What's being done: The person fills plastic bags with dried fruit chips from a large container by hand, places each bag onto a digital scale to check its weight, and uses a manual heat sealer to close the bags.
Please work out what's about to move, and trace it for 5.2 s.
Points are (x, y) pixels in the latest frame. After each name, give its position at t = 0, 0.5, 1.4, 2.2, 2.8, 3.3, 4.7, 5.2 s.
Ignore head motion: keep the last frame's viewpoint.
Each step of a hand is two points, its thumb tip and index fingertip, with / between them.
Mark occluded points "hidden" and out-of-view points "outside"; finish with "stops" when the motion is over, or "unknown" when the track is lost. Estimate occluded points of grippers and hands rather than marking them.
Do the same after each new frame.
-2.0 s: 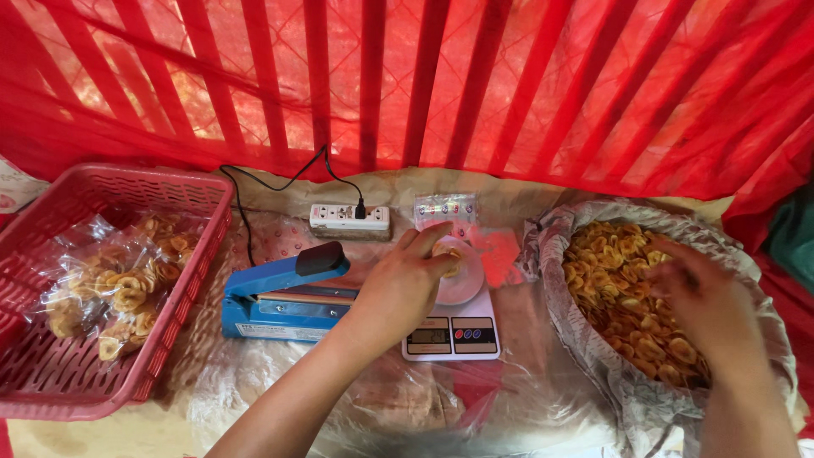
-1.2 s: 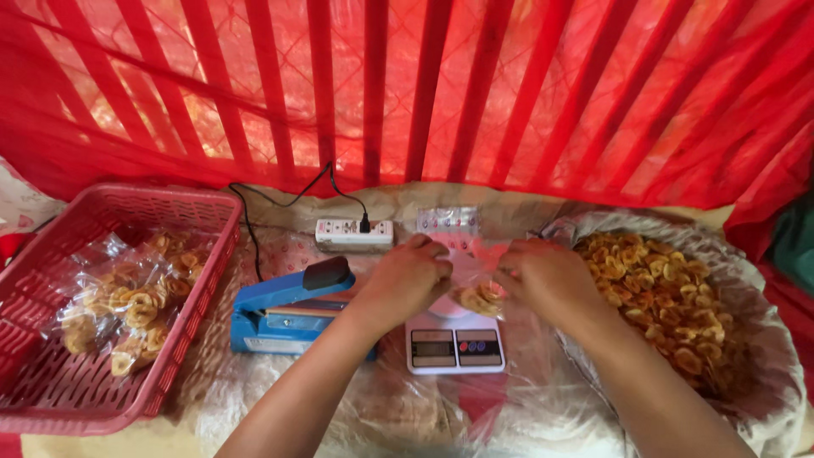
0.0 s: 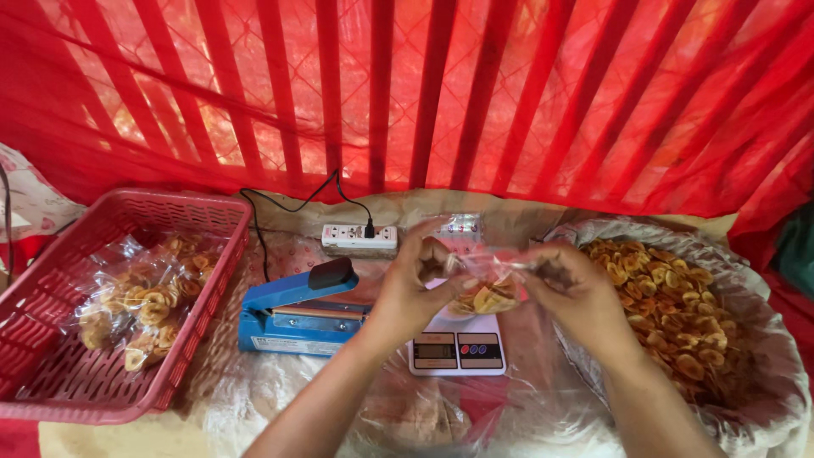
small clear bag of dried fruit chips: (485, 288) (483, 298) (452, 310) (463, 307) (457, 317) (452, 323) (433, 318) (332, 320)
left hand: (471, 286)/(458, 235) (459, 280)/(479, 283) (419, 286)/(425, 284) (418, 295)/(425, 281) (427, 299)/(434, 291) (405, 291)/(417, 290) (379, 305)/(386, 301) (296, 336)/(311, 330)
right hand: (528, 283)/(526, 264) (516, 283)/(515, 261) (501, 292)/(491, 277) (503, 288)/(494, 280) (487, 295)/(476, 288) (483, 295)/(471, 292) (458, 291)/(448, 286) (336, 307)/(328, 301)

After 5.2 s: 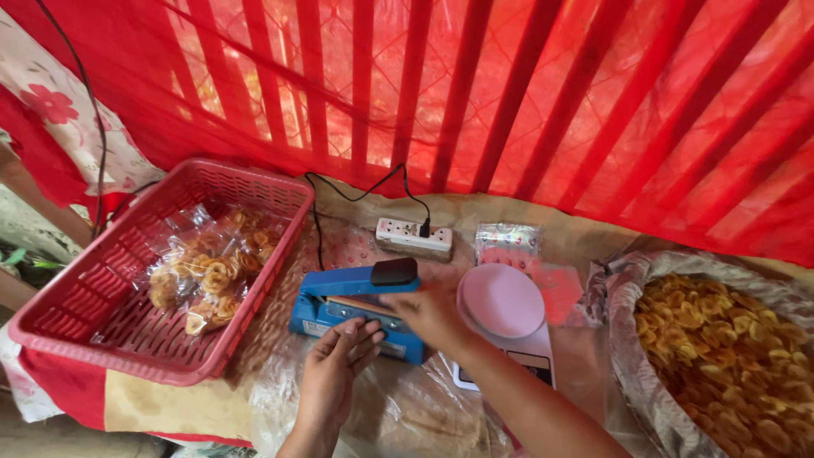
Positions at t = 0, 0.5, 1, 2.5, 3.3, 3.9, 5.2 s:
left hand: (349, 328)/(364, 324) (353, 317)/(367, 326) (351, 322)/(364, 326) (350, 323)/(362, 326) (350, 320)/(363, 325) (359, 325)/(358, 312) (370, 329)/(362, 319)
right hand: (391, 305)/(383, 297) (393, 336)/(374, 325) (421, 354)/(401, 337) (406, 305)/(395, 282) (405, 336)/(400, 304) (405, 336)/(390, 323) (401, 302)/(395, 273)

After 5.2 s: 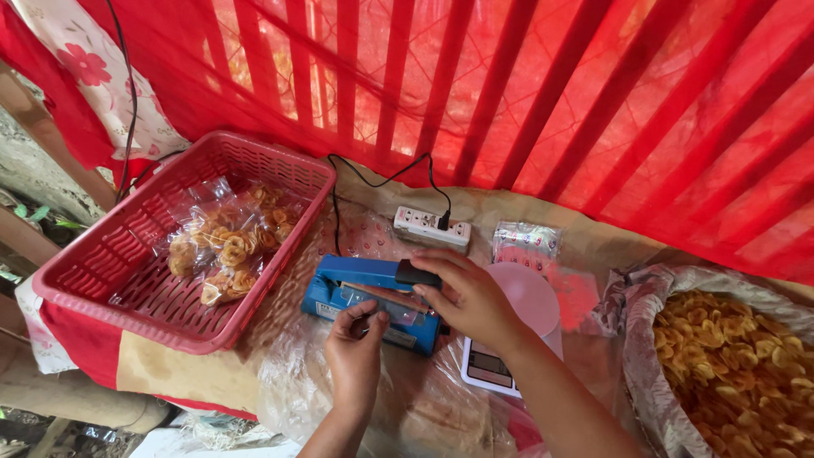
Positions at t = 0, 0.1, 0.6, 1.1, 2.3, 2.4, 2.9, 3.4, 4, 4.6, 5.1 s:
small clear bag of dried fruit chips: (392, 309) (393, 308) (392, 271) (394, 269) (393, 270) (394, 270) (391, 270) (391, 271) (396, 297) (396, 310) (395, 310)
left hand: (382, 315)/(374, 305) (383, 316)/(375, 307) (386, 318)/(373, 307) (386, 319)/(374, 307) (370, 313)/(352, 305) (377, 315)/(361, 300) (389, 314)/(386, 308) (388, 315)/(386, 308) (391, 300)/(392, 296) (387, 310)/(387, 305) (387, 313)/(389, 305)
right hand: (417, 291)/(412, 261) (421, 296)/(417, 268) (426, 309)/(418, 281) (427, 305)/(420, 280) (429, 304)/(422, 284) (429, 305)/(421, 285) (430, 306)/(422, 285) (430, 309)/(421, 288) (418, 281)/(412, 260) (420, 305)/(416, 280) (420, 302)/(415, 278)

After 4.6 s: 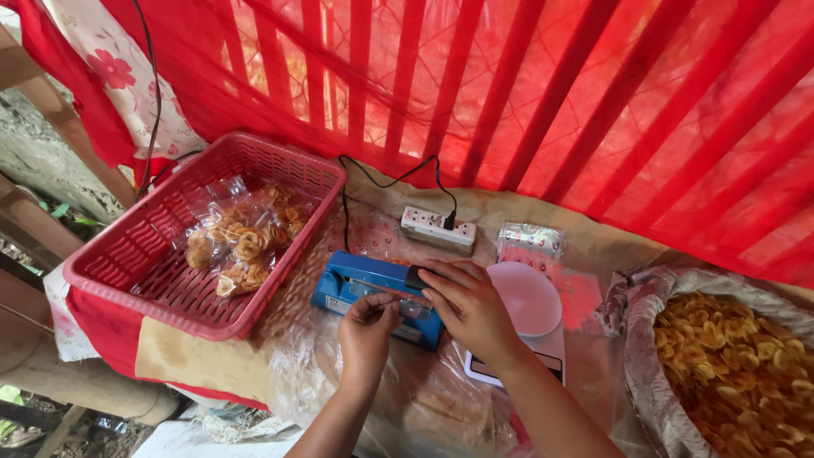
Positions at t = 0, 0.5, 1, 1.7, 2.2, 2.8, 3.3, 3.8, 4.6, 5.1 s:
small clear bag of dried fruit chips: (403, 303) (402, 303) (404, 301) (404, 270) (405, 269) (409, 269) (408, 271) (408, 269) (405, 303) (465, 310)
left hand: (395, 303)/(395, 299) (395, 306)/(397, 298) (394, 301)/(395, 295) (395, 304)/(393, 298) (394, 304)/(392, 299) (386, 303)/(395, 313) (391, 302)/(397, 316) (396, 301)/(401, 317) (396, 300)/(404, 314) (467, 294)/(478, 303)
right hand: (427, 296)/(423, 272) (427, 293)/(422, 270) (428, 300)/(424, 277) (429, 302)/(426, 281) (430, 304)/(426, 282) (433, 303)/(429, 283) (433, 305)/(429, 286) (434, 303)/(430, 284) (433, 292)/(430, 273) (463, 336)/(466, 281)

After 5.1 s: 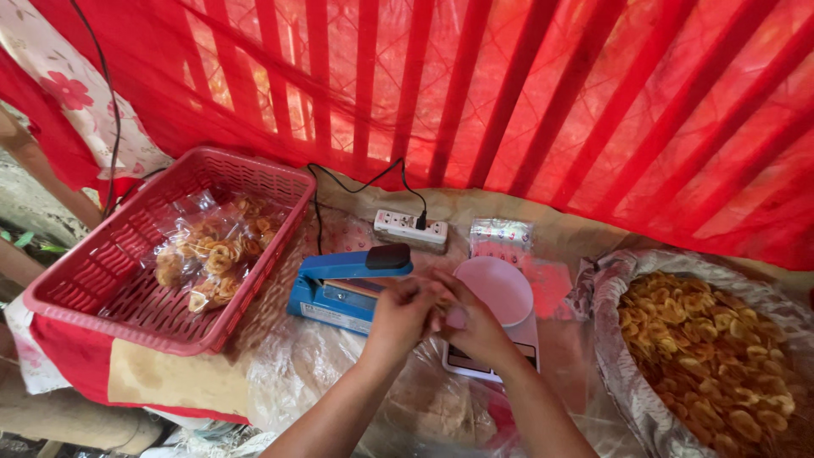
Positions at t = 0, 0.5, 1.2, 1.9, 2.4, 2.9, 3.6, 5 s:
small clear bag of dried fruit chips: (434, 305) (478, 331) (462, 343) (277, 202) (227, 242) stops
small clear plastic bag: hidden hidden hidden hidden (552, 288) (546, 312) (510, 309) (530, 307)
left hand: (434, 289)/(445, 297) (466, 332)/(465, 302) (436, 327)/(457, 326) (249, 195)/(258, 197) (223, 209)/(203, 186) (507, 294)/(515, 292) (473, 294)/(474, 297) (503, 313)/(502, 304)
right hand: (435, 332)/(435, 278) (489, 337)/(480, 321) (467, 346)/(457, 335) (549, 297)/(554, 280) (553, 304)/(551, 294) (593, 311)/(576, 305) (563, 324)/(555, 310) (548, 322)/(555, 317)

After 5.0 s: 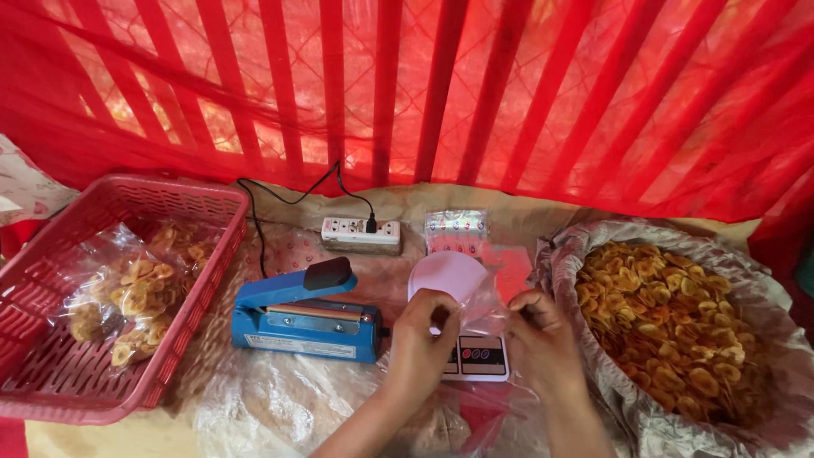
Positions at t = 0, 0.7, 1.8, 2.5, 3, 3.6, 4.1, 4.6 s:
small clear plastic bag: (485, 305) (510, 272) (488, 280) (514, 279) (518, 281) (533, 276) (530, 275) (488, 257)
handful of dried fruit chips: hidden hidden (624, 316) (644, 275) (538, 270) (545, 274) hidden hidden
left hand: (456, 318)/(453, 309) (482, 275)/(495, 256) (460, 286)/(470, 273) (497, 290)/(510, 261) (523, 291)/(526, 258) (535, 289)/(531, 258) (528, 275)/(533, 248) (496, 266)/(497, 229)
right hand: (506, 316)/(512, 310) (590, 318)/(584, 282) (620, 335)/(630, 289) (637, 280)/(631, 262) (537, 284)/(526, 253) (544, 286)/(544, 248) (548, 244)/(550, 227) (505, 301)/(504, 289)

